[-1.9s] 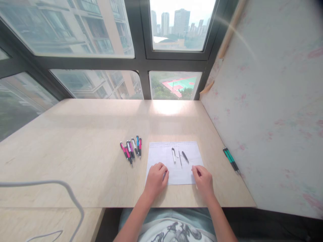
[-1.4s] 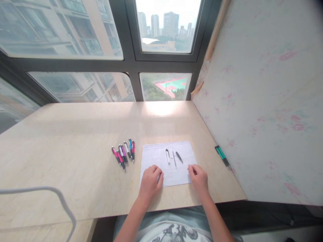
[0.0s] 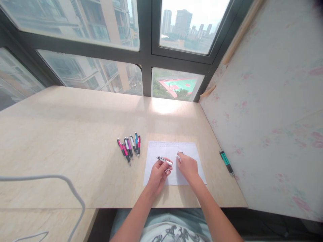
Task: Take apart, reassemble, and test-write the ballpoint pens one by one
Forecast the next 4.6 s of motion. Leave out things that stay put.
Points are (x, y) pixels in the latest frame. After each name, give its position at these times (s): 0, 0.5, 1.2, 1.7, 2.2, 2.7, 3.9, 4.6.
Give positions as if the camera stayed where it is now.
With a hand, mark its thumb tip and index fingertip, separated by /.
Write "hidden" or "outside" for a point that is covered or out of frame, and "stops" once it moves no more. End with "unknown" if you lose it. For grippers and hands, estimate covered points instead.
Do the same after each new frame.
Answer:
thin ink refill: (179, 158) (179, 158) (179, 158) (179, 158) (174, 162) (177, 165) (180, 169) (177, 164)
right hand: (179, 159)/(178, 158) (177, 165)/(176, 166) (177, 167)/(175, 167) (185, 166)/(184, 165) (181, 166)/(179, 166) (184, 170)/(181, 170) (185, 169)/(188, 179) (181, 167)/(179, 169)

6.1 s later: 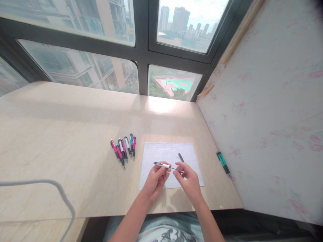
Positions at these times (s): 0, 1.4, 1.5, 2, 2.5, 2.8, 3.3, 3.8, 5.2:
black pen grip section: (181, 157) (181, 157) (181, 157) (181, 157) (181, 157) (181, 157) (181, 157) (181, 157) (188, 169)
right hand: (176, 171)/(176, 166) (181, 166)/(180, 166) (184, 165)/(184, 166) (187, 169)/(186, 168) (188, 169)/(187, 168) (186, 169)/(185, 169) (183, 170)/(183, 170) (183, 168)/(181, 165) (194, 173)/(192, 170)

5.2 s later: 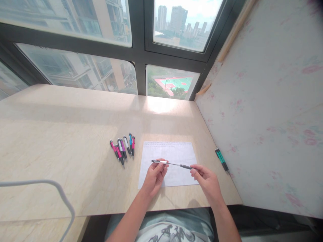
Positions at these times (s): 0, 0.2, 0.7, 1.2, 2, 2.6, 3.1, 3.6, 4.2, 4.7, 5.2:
white pen barrel with black clip: (160, 162) (162, 164) (163, 165) (163, 166) (164, 167) (164, 166) (164, 165) (163, 165) (165, 167) (163, 165) (163, 165)
black pen grip section: (186, 167) (182, 168) (177, 169) (178, 169) (178, 169) (178, 169) (177, 168) (177, 168) (179, 169) (176, 168) (176, 170)
left hand: (163, 163)/(163, 162) (165, 165)/(166, 163) (168, 167)/(168, 165) (168, 168)/(169, 166) (169, 169)/(169, 167) (169, 168)/(170, 166) (168, 166)/(169, 165) (169, 167)/(170, 166) (171, 170)/(171, 167) (169, 167)/(169, 165) (169, 168)/(169, 166)
right hand: (192, 171)/(190, 168) (188, 172)/(186, 169) (183, 173)/(182, 171) (184, 173)/(181, 172) (185, 169)/(184, 178) (184, 168)/(184, 178) (183, 168)/(182, 176) (183, 169)/(183, 176) (184, 167)/(186, 180) (181, 171)/(180, 173) (182, 172)/(183, 179)

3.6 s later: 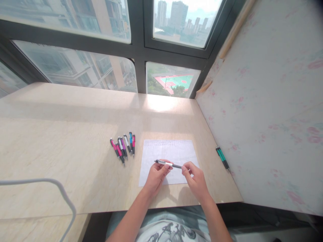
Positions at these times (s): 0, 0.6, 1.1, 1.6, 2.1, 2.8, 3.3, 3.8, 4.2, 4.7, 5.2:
white pen barrel with black clip: (164, 163) (165, 165) (163, 163) (163, 163) (167, 159) (193, 156) (194, 158) (193, 158) (193, 159) (193, 159) (200, 156)
black pen grip section: (178, 166) (179, 167) (176, 166) (176, 168) (174, 175) (186, 168) (187, 170) (186, 170) (186, 170) (186, 170) (187, 154)
left hand: (169, 165)/(170, 164) (171, 168)/(172, 165) (169, 165)/(170, 163) (169, 166)/(169, 164) (173, 168)/(175, 166) (165, 169)/(169, 163) stops
right hand: (184, 167)/(184, 174) (185, 165)/(187, 178) (182, 169)/(181, 171) (183, 170)/(183, 177) (177, 171)/(179, 181) (192, 158)/(197, 151) (193, 159)/(198, 153) (191, 158)/(196, 152) (191, 159)/(196, 153) (192, 159)/(198, 153) (194, 148)/(192, 155)

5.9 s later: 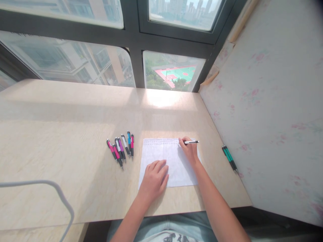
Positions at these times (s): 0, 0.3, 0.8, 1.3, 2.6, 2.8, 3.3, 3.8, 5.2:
white pen barrel with black clip: (193, 142) (193, 142) (194, 142) (193, 141) (198, 155) (200, 157) (201, 159) (202, 157) (223, 154)
black pen grip section: (186, 143) (186, 143) (186, 143) (186, 143) (199, 171) (201, 174) (201, 175) (202, 172) (229, 164)
right hand: (181, 139)/(182, 145) (180, 139)/(181, 146) (182, 139)/(183, 146) (182, 140)/(184, 146) (196, 158)/(198, 147) (197, 161)/(199, 149) (198, 160)/(200, 149) (202, 157)/(201, 147) (226, 162)/(225, 162)

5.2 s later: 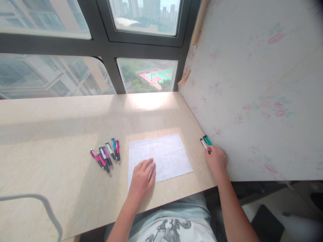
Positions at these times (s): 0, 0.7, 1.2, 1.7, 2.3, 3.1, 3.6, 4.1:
pink ballpoint pen: (96, 159) (96, 159) (96, 159) (96, 159) (97, 162) (98, 159) (154, 161) (159, 170)
left hand: (153, 171)/(156, 166) (153, 171)/(156, 166) (153, 171)/(156, 166) (153, 173)/(157, 167) (99, 165)/(97, 162) (101, 159)/(100, 160) (159, 169)/(158, 165) (156, 173)/(158, 169)
right hand: (207, 150)/(207, 150) (209, 148)/(209, 147) (210, 148)/(209, 146) (182, 156)/(180, 156) (186, 156)/(185, 155) (189, 155)/(187, 154) (164, 172)/(159, 171) (174, 164)/(172, 166)

